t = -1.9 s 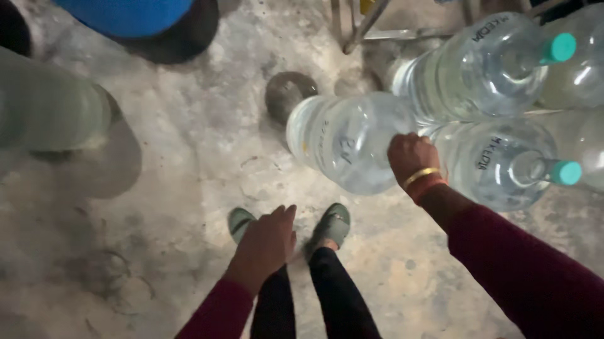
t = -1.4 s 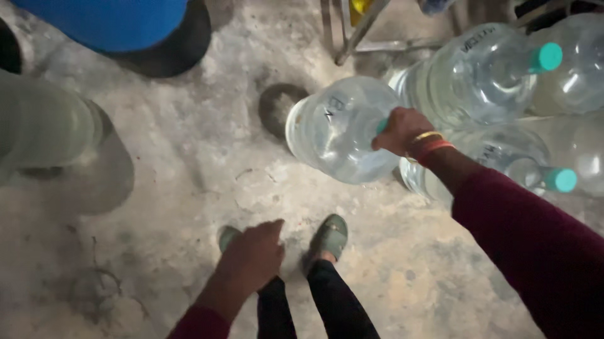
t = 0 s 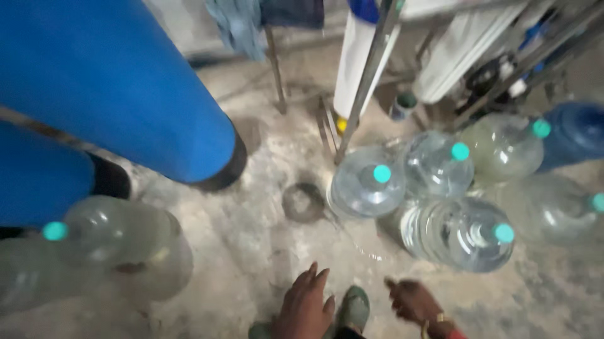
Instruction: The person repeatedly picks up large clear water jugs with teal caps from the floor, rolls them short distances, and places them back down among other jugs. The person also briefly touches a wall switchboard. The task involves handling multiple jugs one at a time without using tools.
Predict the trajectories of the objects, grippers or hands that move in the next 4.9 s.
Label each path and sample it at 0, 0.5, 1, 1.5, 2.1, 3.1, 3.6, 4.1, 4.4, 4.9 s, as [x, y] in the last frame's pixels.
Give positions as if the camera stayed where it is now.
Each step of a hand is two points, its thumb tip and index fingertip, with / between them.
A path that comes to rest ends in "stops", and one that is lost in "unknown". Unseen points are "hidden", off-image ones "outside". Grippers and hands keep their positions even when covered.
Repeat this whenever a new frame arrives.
left hand: [329, 300]/[323, 269] [277, 331]/[225, 292] outside outside unknown
right hand: [383, 275]/[385, 292] [295, 311]/[303, 286] outside outside unknown

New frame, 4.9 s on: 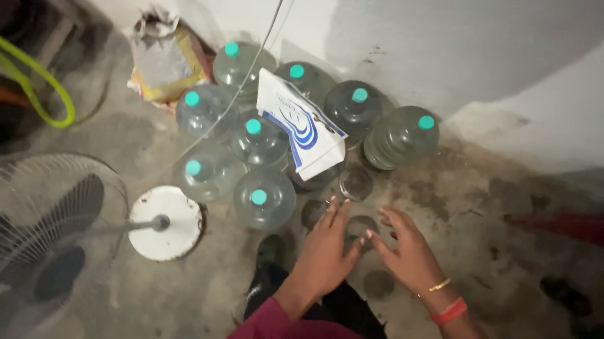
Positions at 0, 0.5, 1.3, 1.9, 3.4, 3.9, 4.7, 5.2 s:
white bag with blue logo: [302, 125] [302, 125] [295, 128] [273, 70] [290, 129] stops
clear water jug with teal cap, marked BN: [316, 179] [316, 179] [316, 179] [316, 179] [316, 179] [311, 166] [333, 178] [345, 190]
left hand: [359, 243]/[344, 201] [309, 218]/[285, 190] [305, 203]/[286, 191] [322, 192]/[303, 184] [339, 268]/[325, 257] [362, 250]/[346, 241] [358, 258]/[348, 247] [365, 273]/[360, 264]
right hand: [369, 235]/[379, 208] [339, 198]/[340, 177] [302, 125]/[313, 106] [291, 43]/[292, 13] [324, 179]/[319, 154] [302, 164]/[305, 153] [351, 193]/[354, 191] [374, 221]/[375, 224]

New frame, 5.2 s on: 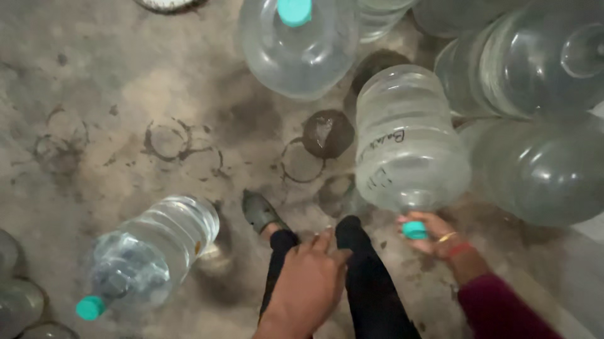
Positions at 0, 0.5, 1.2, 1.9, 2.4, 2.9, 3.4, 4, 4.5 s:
clear water jug with teal cap, marked BN: [408, 141] [390, 161] [345, 174] [310, 173] [264, 162] [221, 148] [221, 145] [224, 135] [182, 108]
left hand: [342, 269]/[347, 251] [346, 267]/[345, 252] [319, 275]/[318, 258] [269, 272]/[265, 246] [209, 282]/[206, 257] [195, 264]/[188, 244] [178, 242]/[177, 230] [157, 152]/[157, 149] [93, 150]/[92, 142]
right hand: [404, 210]/[399, 213] [404, 239]/[413, 234] [357, 249]/[357, 250] [322, 246]/[333, 241] [253, 208]/[270, 203] [219, 157]/[227, 149] [220, 148]/[214, 133] [233, 148]/[213, 129] [183, 106]/[196, 99]

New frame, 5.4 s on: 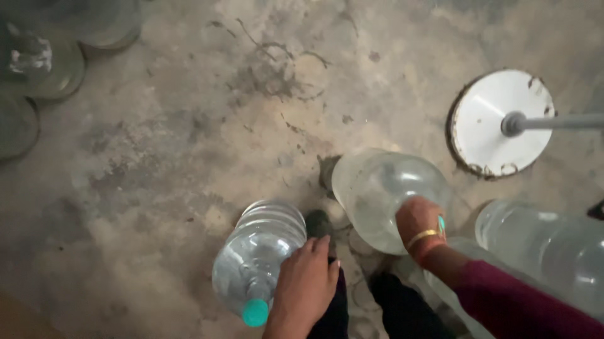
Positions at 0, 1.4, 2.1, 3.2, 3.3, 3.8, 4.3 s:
clear water jug with teal cap, marked BN: [389, 198] [432, 120] [436, 56] outside outside outside outside
left hand: [338, 264]/[326, 239] [475, 224]/[452, 201] [419, 171]/[405, 155] [428, 120]/[411, 107] [448, 105]/[427, 95] [493, 46]/[476, 39] [471, 16]/[457, 9]
right hand: [412, 213]/[414, 215] [471, 148]/[469, 151] [457, 60]/[461, 45] [531, 0]/outside [528, 4]/[538, 4] outside outside

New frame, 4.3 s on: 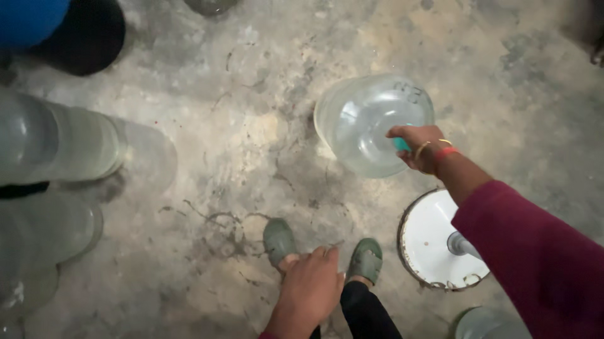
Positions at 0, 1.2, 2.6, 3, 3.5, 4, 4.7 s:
clear water jug with teal cap, marked BN: [373, 124] [328, 85] [338, 83] [348, 37] outside outside outside
left hand: [340, 278]/[333, 258] [281, 188]/[274, 175] [296, 106]/[295, 84] [272, 86]/[271, 64] [266, 85]/[265, 69] [269, 55]/[269, 46] outside
right hand: [390, 132]/[401, 138] [346, 88]/[358, 79] [360, 92]/[363, 87] [392, 48]/[403, 40] outside outside outside

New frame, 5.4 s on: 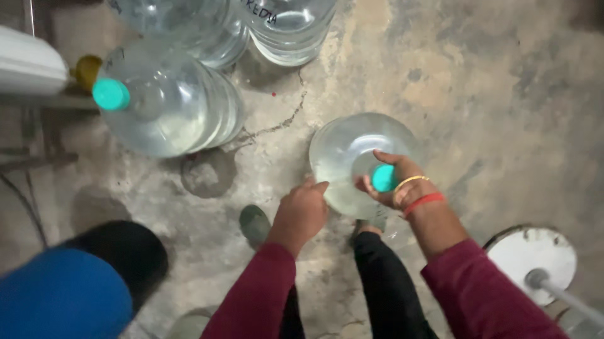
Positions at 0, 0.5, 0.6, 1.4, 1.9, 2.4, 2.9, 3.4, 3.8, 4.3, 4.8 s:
clear water jug with teal cap, marked BN: [363, 165] [351, 162] [346, 158] [271, 141] [287, 138] [268, 94] stops
left hand: [324, 202]/[326, 183] [266, 207]/[266, 192] [258, 203]/[259, 190] [153, 136]/[125, 77] [165, 139]/[117, 72] [147, 125]/[121, 70] [153, 114]/[120, 68] [159, 104]/[132, 64] [157, 102]/[122, 56] [137, 92]/[92, 41] [189, 226]/[146, 164]
right hand: [377, 152]/[370, 162] [352, 180]/[357, 165] [337, 181]/[344, 165] [253, 175]/[258, 162] [288, 171]/[279, 154] [265, 120]/[241, 71] [227, 113]/[252, 47] [258, 79]/[264, 68] [238, 97]/[242, 74] [226, 108]/[228, 34] [264, 227]/[269, 184]

